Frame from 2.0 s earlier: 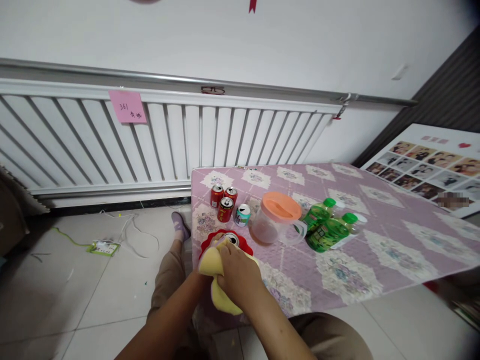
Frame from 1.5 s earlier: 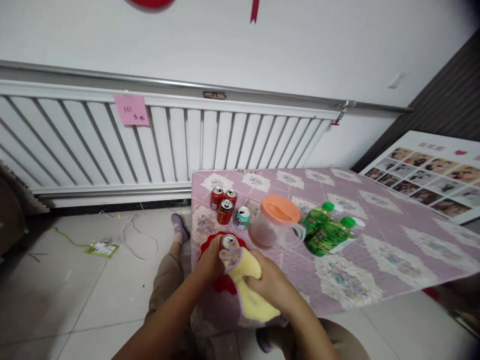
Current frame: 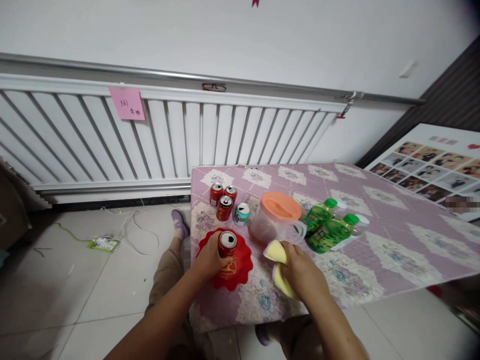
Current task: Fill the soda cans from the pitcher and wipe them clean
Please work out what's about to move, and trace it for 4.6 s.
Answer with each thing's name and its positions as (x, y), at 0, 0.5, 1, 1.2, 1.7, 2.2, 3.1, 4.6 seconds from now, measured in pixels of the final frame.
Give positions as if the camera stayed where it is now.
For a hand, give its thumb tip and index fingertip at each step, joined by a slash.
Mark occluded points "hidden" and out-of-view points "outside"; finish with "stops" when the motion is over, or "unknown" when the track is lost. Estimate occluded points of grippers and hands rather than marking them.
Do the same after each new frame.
yellow cloth: (279, 268) (282, 276) (284, 275) (284, 274) (288, 274) (289, 274) (253, 247) (237, 245)
right hand: (287, 262)/(278, 245) (280, 271)/(278, 255) (277, 271)/(279, 257) (277, 270)/(280, 257) (277, 270)/(280, 257) (277, 270)/(280, 257) (264, 243)/(258, 222) (239, 240)/(234, 234)

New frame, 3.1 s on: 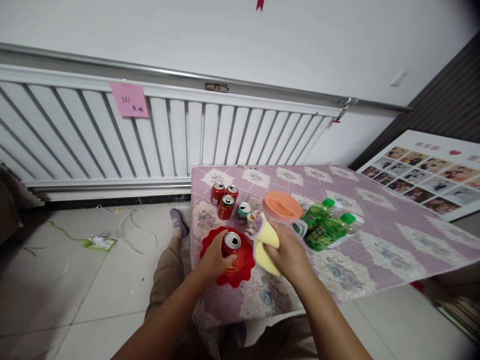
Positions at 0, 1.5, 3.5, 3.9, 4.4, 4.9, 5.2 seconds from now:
yellow cloth: (265, 244) (249, 244) (255, 252) (279, 271) (292, 276) stops
red soda can: (231, 245) (229, 244) (232, 245) (233, 247) (237, 251) (267, 275) (309, 277)
left hand: (233, 255)/(229, 230) (234, 257)/(229, 231) (235, 255)/(231, 232) (232, 256)/(229, 232) (235, 258)/(229, 231) (253, 281)/(253, 248) (265, 294)/(263, 261)
right hand: (268, 241)/(262, 221) (243, 238)/(238, 232) (258, 265)/(243, 246) (276, 272)/(275, 252) (245, 275)/(251, 250) (251, 299)/(252, 257) (287, 288)/(293, 261)

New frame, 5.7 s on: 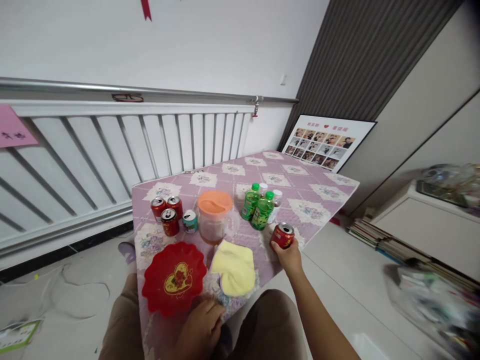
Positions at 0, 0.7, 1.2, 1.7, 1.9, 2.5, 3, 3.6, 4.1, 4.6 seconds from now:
red soda can: (282, 237) (285, 220) (285, 221) (279, 220) stops
red soda can with dark rim: (170, 222) (170, 222) (170, 222) (170, 222) (170, 222) (170, 222) (170, 218) (169, 218) (171, 256) (174, 260)
left hand: (214, 321)/(225, 314) (214, 316)/(224, 313) (214, 316)/(224, 314) (217, 318)/(223, 315) (219, 318)/(223, 315) (178, 258)/(184, 252) (172, 219)/(167, 203) (171, 219)/(162, 204) (176, 259)/(163, 237) (176, 271)/(162, 244)
right hand: (271, 240)/(283, 236) (276, 225)/(286, 222) (276, 227)/(292, 220) (278, 242)/(286, 238) (255, 253)/(260, 243) (223, 261)/(223, 253) stops

